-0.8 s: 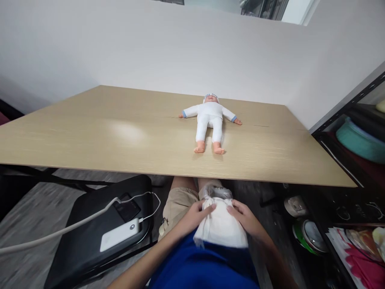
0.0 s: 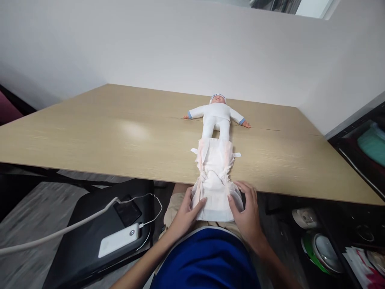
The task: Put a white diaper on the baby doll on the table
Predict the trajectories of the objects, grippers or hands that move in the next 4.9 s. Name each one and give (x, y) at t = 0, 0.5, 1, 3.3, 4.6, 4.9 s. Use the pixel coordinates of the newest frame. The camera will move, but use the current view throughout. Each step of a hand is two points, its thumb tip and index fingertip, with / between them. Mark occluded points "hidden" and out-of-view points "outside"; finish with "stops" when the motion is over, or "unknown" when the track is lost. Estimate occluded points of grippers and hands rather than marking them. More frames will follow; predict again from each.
white diaper: (215, 178) (215, 203) (209, 194) (210, 146) (211, 137) (211, 137)
baby doll in white outfit: (217, 116) (217, 116) (217, 116) (222, 104) (214, 115) (214, 115)
left hand: (207, 198)/(202, 190) (205, 218)/(205, 209) (204, 150)/(220, 144) (220, 110)/(225, 105) (198, 143)/(203, 138) (193, 146)/(202, 140)
right hand: (232, 194)/(233, 183) (203, 177)/(204, 161) (203, 177)/(203, 163) (211, 133)/(209, 129) (230, 140)/(223, 141) (232, 141)/(223, 143)

